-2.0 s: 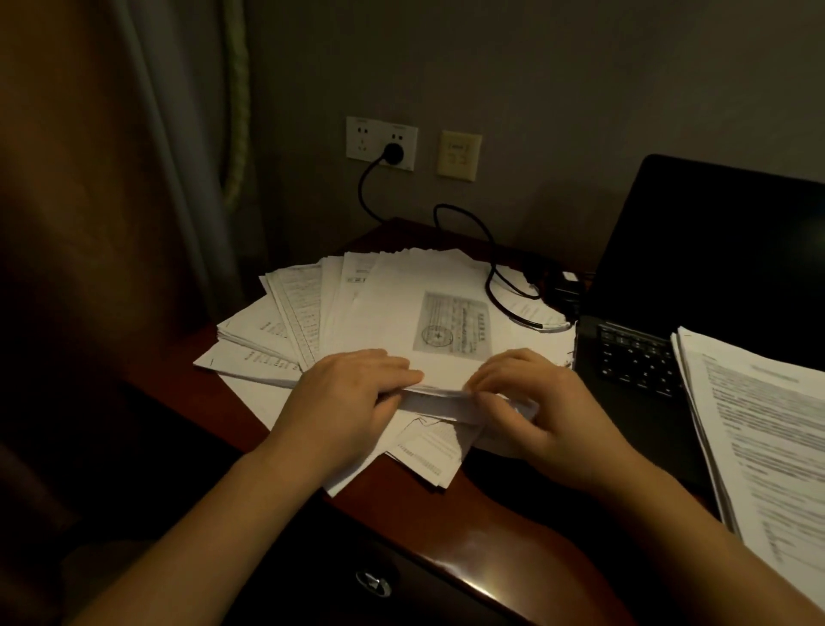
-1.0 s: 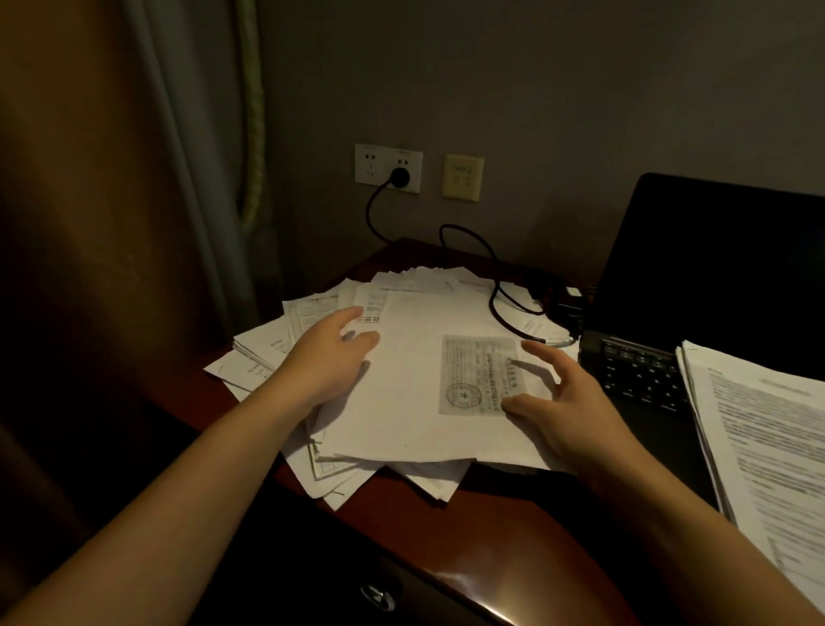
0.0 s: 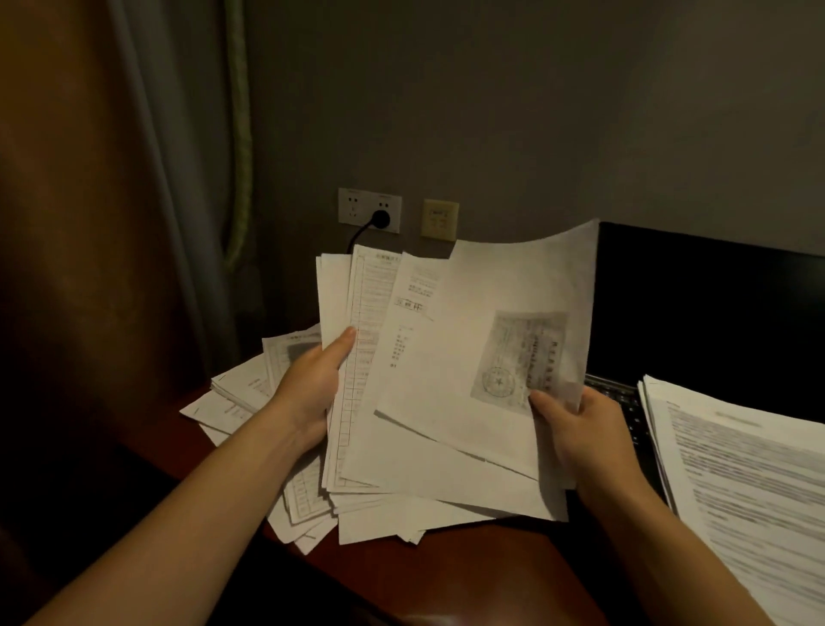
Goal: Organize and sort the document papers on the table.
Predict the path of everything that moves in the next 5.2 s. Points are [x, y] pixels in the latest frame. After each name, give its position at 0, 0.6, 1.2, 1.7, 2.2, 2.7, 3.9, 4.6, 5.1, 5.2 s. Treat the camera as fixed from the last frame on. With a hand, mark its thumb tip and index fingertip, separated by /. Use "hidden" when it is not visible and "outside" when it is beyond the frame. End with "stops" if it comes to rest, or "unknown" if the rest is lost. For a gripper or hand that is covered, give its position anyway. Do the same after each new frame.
bundle of stamped documents: [445, 387] [457, 402] [466, 416] [413, 331] [459, 406] [440, 435] [481, 280] [477, 336] [713, 459] [763, 490]
left hand: [361, 335]/[377, 340] [380, 333]/[385, 344] [409, 367]/[409, 341] [346, 316]/[364, 316] [399, 349]/[398, 328] [399, 364]/[388, 337] [404, 259]/[394, 238] [428, 358]/[424, 332] [626, 413]/[610, 358] [665, 434]/[661, 380]
right hand: [533, 387]/[531, 380] [532, 393]/[539, 372] [536, 388]/[540, 367] [574, 386]/[567, 370] [567, 368]/[522, 379] [508, 434]/[508, 403] [511, 327]/[518, 300] [503, 387]/[505, 367] [801, 462]/[824, 431] outside

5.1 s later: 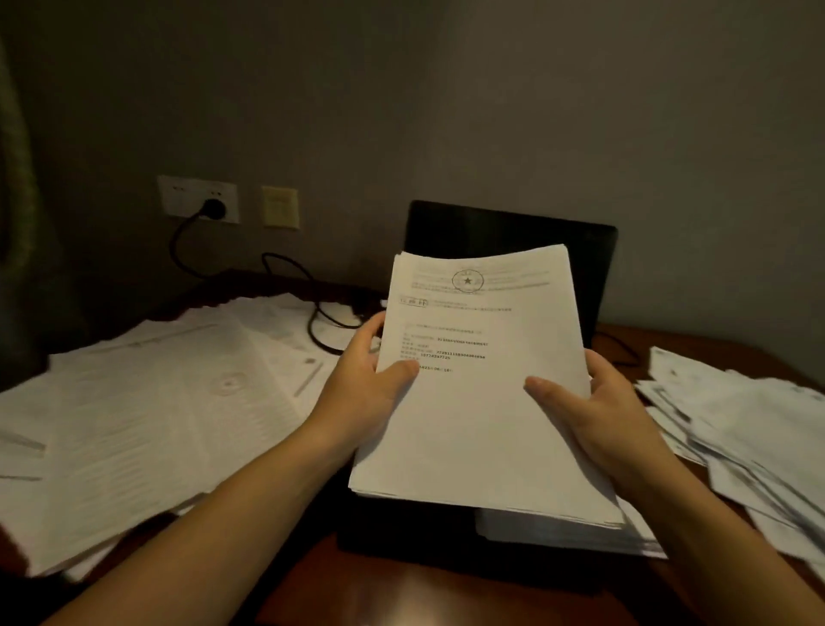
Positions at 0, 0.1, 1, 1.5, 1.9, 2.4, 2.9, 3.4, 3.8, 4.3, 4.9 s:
bundle of stamped documents: [480, 385] [521, 401] [567, 438] [492, 410] stops
bundle of papers with red-stamped table sheet: [161, 419] [161, 419] [161, 419] [161, 419] [161, 419] [134, 411] [103, 409] [112, 404] [105, 409] [131, 398] [135, 402]
left hand: [415, 360]/[403, 316] [448, 372]/[445, 328] [499, 412]/[494, 387] [493, 413]/[478, 376] [331, 410]/[311, 365] [243, 453]/[235, 389] [213, 415]/[196, 382] [213, 445]/[237, 389] [194, 404]/[197, 334] [247, 463]/[240, 382] [208, 427]/[231, 383]
right hand: [529, 373]/[546, 347] [566, 390]/[583, 364] [616, 439]/[609, 419] [581, 430]/[578, 407] [372, 406]/[365, 396] [271, 425]/[282, 385] [300, 367]/[308, 340] [296, 433]/[297, 420] [293, 438]/[283, 445] [267, 429]/[267, 436] [266, 427]/[271, 444]

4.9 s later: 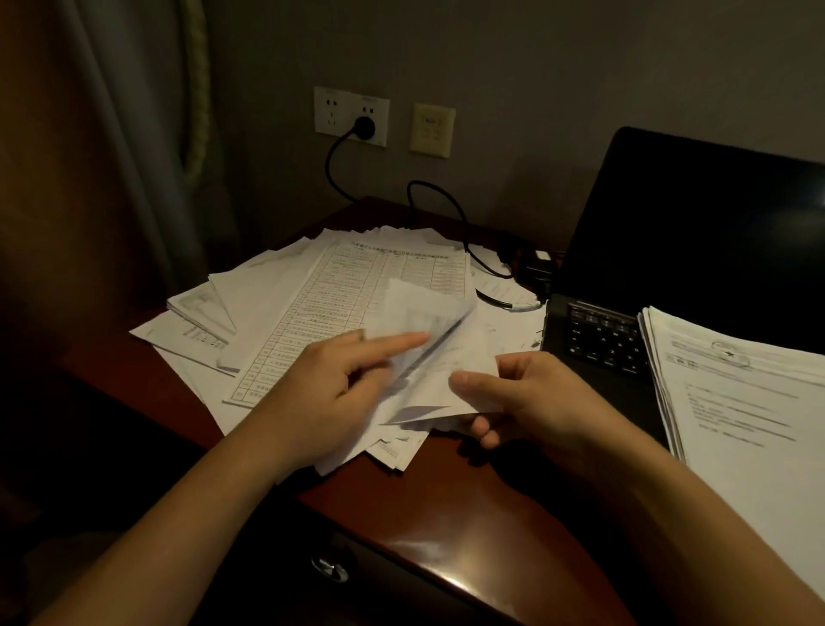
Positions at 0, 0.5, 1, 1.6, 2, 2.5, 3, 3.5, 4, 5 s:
bundle of papers with red-stamped table sheet: [363, 329] [363, 331] [357, 332] [360, 336] [357, 338] [359, 338] [352, 332] [416, 348] [446, 281] [519, 217]
left hand: [393, 363]/[427, 323] [391, 358]/[423, 302] [370, 347]/[409, 292] [454, 419]/[429, 311] [414, 391]/[416, 318] [380, 368]/[394, 285] unknown
right hand: [452, 377]/[448, 394] [464, 369]/[463, 390] [483, 354]/[485, 329] [460, 382]/[453, 355] [438, 371]/[444, 397] [460, 369]/[448, 386] [454, 357]/[438, 378] [476, 361]/[464, 346] [517, 332]/[509, 307] [550, 300]/[562, 269]

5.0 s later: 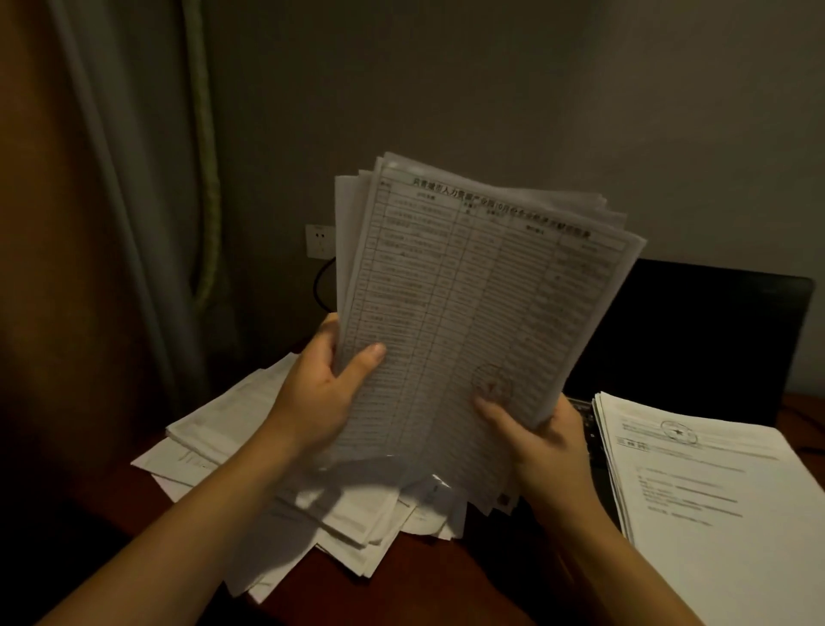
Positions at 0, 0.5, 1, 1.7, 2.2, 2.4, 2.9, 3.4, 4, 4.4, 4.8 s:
bundle of papers with red-stamped table sheet: [464, 329] [455, 329] [474, 372] [745, 494] [735, 545] [729, 548] [685, 499] stops
bundle of papers with faint printed columns: [251, 419] [251, 419] [251, 419] [251, 419] [251, 419] [251, 419] [251, 419] [251, 419] [285, 434] [308, 449] [277, 451]
left hand: [379, 346]/[379, 317] [370, 366]/[373, 361] [416, 404]/[423, 398] [662, 487]/[664, 409] [676, 528]/[669, 496] [681, 538]/[671, 505] [666, 523]/[661, 488] [386, 449]/[356, 403] [367, 452]/[366, 421] [370, 451]/[372, 423] [377, 501]/[387, 442]
right hand: [481, 405]/[491, 376] [463, 420]/[467, 406] [501, 421]/[494, 403] outside outside outside outside/[799, 538] [461, 457]/[446, 453] [439, 433]/[445, 394] [403, 496]/[418, 402] [386, 486]/[412, 403]

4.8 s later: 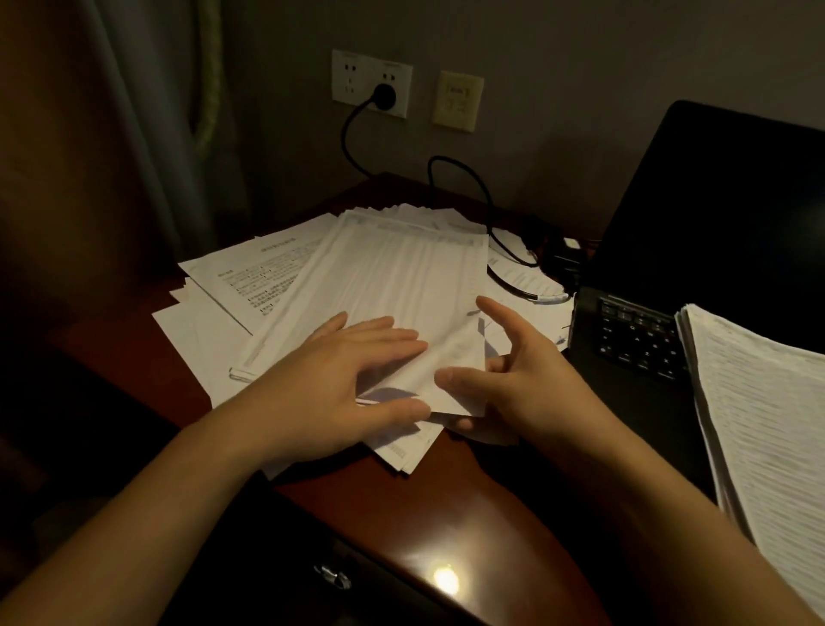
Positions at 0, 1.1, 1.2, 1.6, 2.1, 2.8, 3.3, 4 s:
bundle of papers with faint printed columns: [380, 310] [388, 311] [388, 311] [390, 311] [394, 309] [391, 311] [393, 315] [406, 311]
left hand: [429, 397]/[439, 329] [392, 337]/[424, 286] [383, 325]/[392, 233] [396, 351]/[416, 308] [409, 380]/[418, 302] [400, 350]/[431, 294] [380, 322]/[395, 246] [417, 386]/[431, 316]
right hand: [436, 380]/[472, 287] [459, 389]/[484, 281] [455, 382]/[487, 280] [449, 367]/[499, 280] [445, 364]/[493, 279] [451, 374]/[490, 284] [454, 384]/[487, 288] [451, 349]/[497, 277]

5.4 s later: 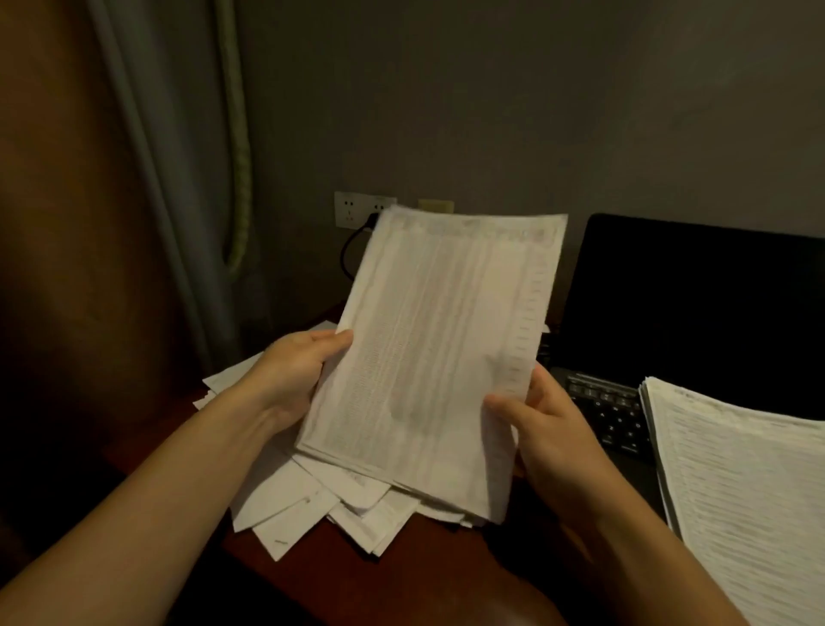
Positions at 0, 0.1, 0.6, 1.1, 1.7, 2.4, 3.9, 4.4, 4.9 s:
bundle of papers with faint printed columns: [436, 359] [448, 334] [482, 289] [465, 305] [479, 320] [795, 488] [676, 474] stops
printed text sheets with QR code: [239, 377] [239, 377] [239, 377] [239, 377] [239, 377] [239, 377] [239, 377] [273, 421] [272, 436]
left hand: [355, 335]/[367, 345] [361, 321]/[370, 332] [369, 325]/[358, 311] [381, 332]/[368, 310] [396, 345]/[402, 328] [608, 436]/[596, 367] [533, 459]/[517, 409] [378, 456]/[373, 398] [381, 446]/[379, 413]
right hand: [485, 393]/[482, 353] [497, 374]/[506, 347] [532, 352]/[533, 351] [486, 378]/[507, 348] [505, 375]/[523, 358] outside [617, 477]/[607, 456] [437, 430]/[435, 408] [421, 453]/[436, 385]

